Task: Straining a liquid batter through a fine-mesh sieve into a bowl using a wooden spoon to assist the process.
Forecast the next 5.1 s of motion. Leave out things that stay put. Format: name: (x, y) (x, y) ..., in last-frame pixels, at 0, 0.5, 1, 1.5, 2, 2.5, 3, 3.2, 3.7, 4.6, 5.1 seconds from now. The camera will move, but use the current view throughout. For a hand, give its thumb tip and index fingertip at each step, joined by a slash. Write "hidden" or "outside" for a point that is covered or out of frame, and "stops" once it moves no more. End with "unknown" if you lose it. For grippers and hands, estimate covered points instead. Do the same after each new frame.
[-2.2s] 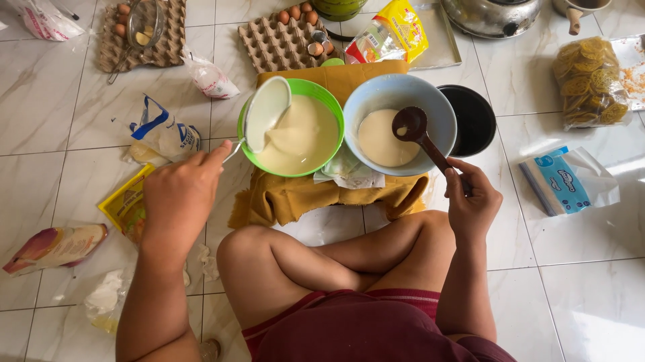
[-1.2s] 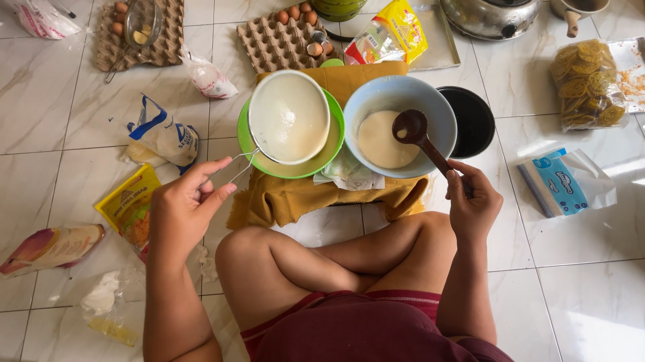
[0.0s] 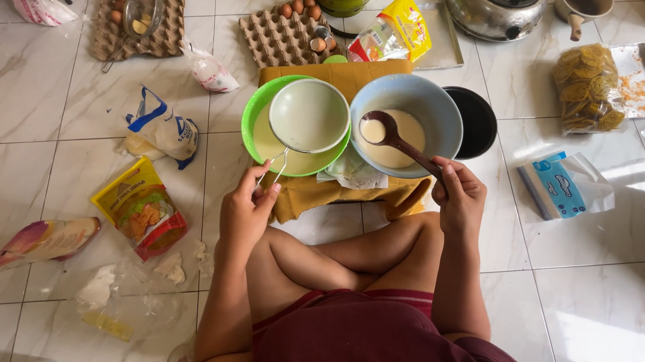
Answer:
dark brown wooden spoon: (397, 143) (367, 119) (372, 71) (337, 135) (348, 125) (346, 137) (347, 139) (351, 136) (345, 143) (348, 136) (349, 134)
right hand: (449, 169)/(440, 160) (405, 161)/(412, 139) (402, 151)/(411, 131) (369, 166)/(368, 154) (377, 156)/(375, 149) (378, 166)/(376, 158) (380, 169)/(379, 159) (380, 169)/(380, 159) (377, 173)/(376, 163) (379, 166)/(378, 156) (381, 164)/(379, 153)

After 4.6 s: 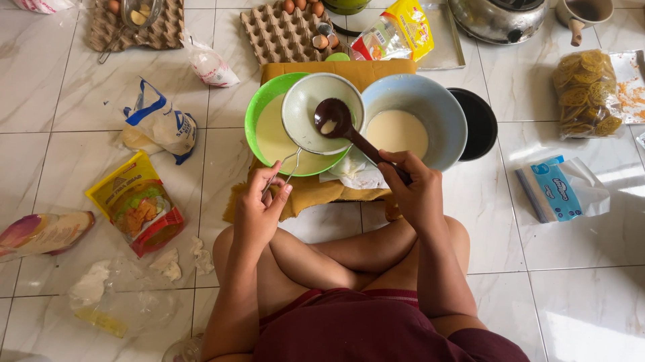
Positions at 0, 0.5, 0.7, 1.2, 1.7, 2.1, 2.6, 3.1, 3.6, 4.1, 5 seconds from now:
dark brown wooden spoon: (352, 134) (353, 132) (353, 131) (356, 134) (350, 141) (355, 133) (353, 135) (357, 136) (360, 136) (438, 140) (436, 126)
left hand: (289, 187)/(282, 171) (289, 186)/(282, 170) (290, 187)/(283, 171) (289, 186)/(283, 170) (290, 184)/(283, 171) (291, 185)/(282, 167) (289, 182)/(281, 166) (290, 182)/(278, 150) (294, 183)/(295, 161) stops
right hand: (382, 165)/(382, 155) (384, 163)/(383, 152) (383, 163)/(382, 153) (385, 166)/(384, 155) (383, 170)/(382, 159) (383, 172)/(380, 152) (383, 173)/(377, 157) (385, 174)/(381, 156) (388, 176)/(387, 163) (456, 166)/(458, 156) (465, 162)/(464, 149)

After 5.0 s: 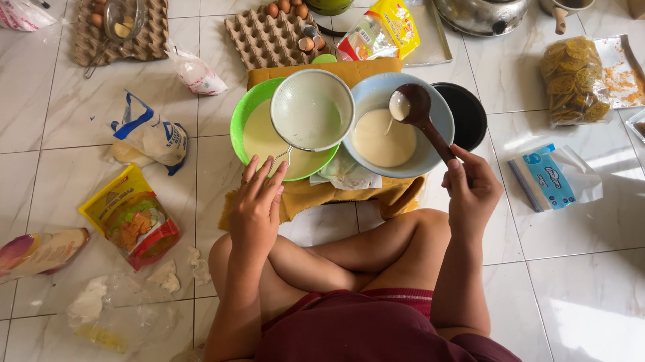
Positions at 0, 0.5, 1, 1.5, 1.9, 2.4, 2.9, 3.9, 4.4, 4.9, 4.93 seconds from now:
dark brown wooden spoon: (424, 124) (350, 123) (344, 135) (338, 136) (334, 118) (331, 140) (395, 148) (400, 144) (352, 127) (346, 117) (341, 119)
right hand: (455, 158)/(454, 146) (373, 161)/(377, 138) (374, 170)/(373, 152) (374, 174)/(370, 160) (360, 161)/(358, 145) (360, 175)/(354, 163) (421, 174)/(419, 163) (427, 168)/(424, 157) (379, 163)/(380, 149) (365, 155)/(363, 142) (361, 159)/(359, 146)

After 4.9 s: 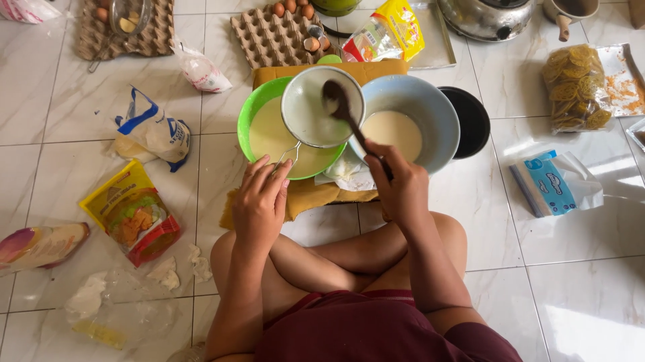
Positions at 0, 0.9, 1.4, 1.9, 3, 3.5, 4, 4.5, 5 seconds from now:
dark brown wooden spoon: (349, 118) (340, 125) (354, 118) (345, 121) (367, 112) (411, 149) (413, 130) (412, 128) (348, 114)
right hand: (368, 157)/(366, 144) (363, 162)/(364, 149) (375, 154)/(372, 140) (366, 159)/(365, 145) (391, 159)/(388, 142) (427, 169)/(429, 161) (434, 168)/(438, 152) (449, 164)/(447, 149) (372, 158)/(372, 135)

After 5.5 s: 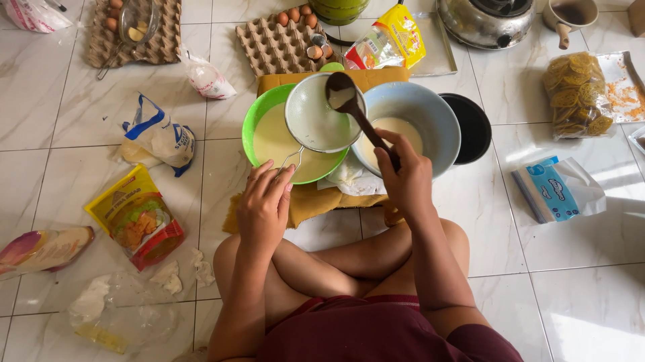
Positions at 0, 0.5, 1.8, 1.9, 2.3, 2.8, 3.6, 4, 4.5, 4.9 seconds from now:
metal mesh sieve with wire handle: (324, 116) (325, 115) (326, 115) (326, 115) (316, 114) (320, 118) (313, 111) (319, 99) (333, 85) (341, 78)
dark brown wooden spoon: (358, 114) (346, 137) (358, 131) (347, 135) (370, 124) (379, 123) (384, 127) (380, 128) (383, 129) (386, 128)
left hand: (290, 181)/(295, 165) (291, 182)/(295, 165) (291, 183)/(295, 167) (291, 182)/(295, 167) (287, 180)/(289, 173) (288, 181)/(286, 179) (271, 170)/(275, 161) (282, 161)/(285, 157) (295, 148)/(297, 146) (304, 143)/(305, 140)
right hand: (378, 150)/(376, 131) (379, 167)/(374, 154) (383, 169)/(381, 156) (375, 171)/(373, 156) (395, 163)/(391, 148) (404, 166)/(405, 149) (410, 169)/(413, 151) stops

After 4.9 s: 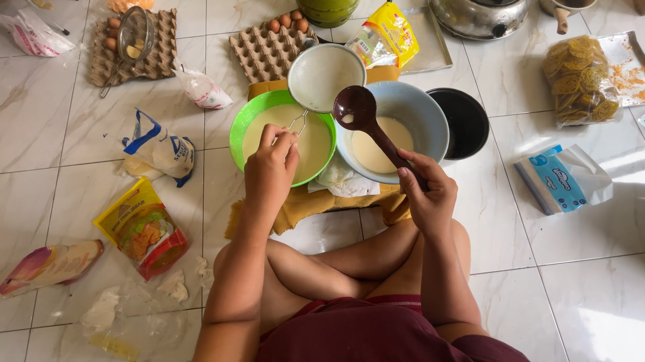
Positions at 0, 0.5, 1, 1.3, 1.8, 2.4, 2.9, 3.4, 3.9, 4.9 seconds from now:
metal mesh sieve with wire handle: (324, 80) (292, 102) (296, 93) (301, 86) (306, 70) (286, 92) (305, 86) (309, 74) (289, 104) (318, 72)
dark brown wooden spoon: (372, 128) (370, 130) (367, 130) (364, 133) (383, 131) (388, 131) (390, 132) stops
left hand: (293, 147)/(294, 144) (257, 173)/(256, 174) (267, 159)/(267, 164) (271, 153)/(270, 160) (278, 140)/(276, 143) (249, 160)/(249, 162) (269, 148)/(268, 154) (274, 138)/(273, 136) (254, 171)/(253, 173) (283, 133)/(280, 134)
right hand: (401, 168)/(401, 150) (400, 170)/(401, 152) (397, 170)/(399, 150) (396, 170)/(396, 150) (412, 169)/(414, 150) (415, 170)/(419, 151) (418, 170)/(420, 151) stops

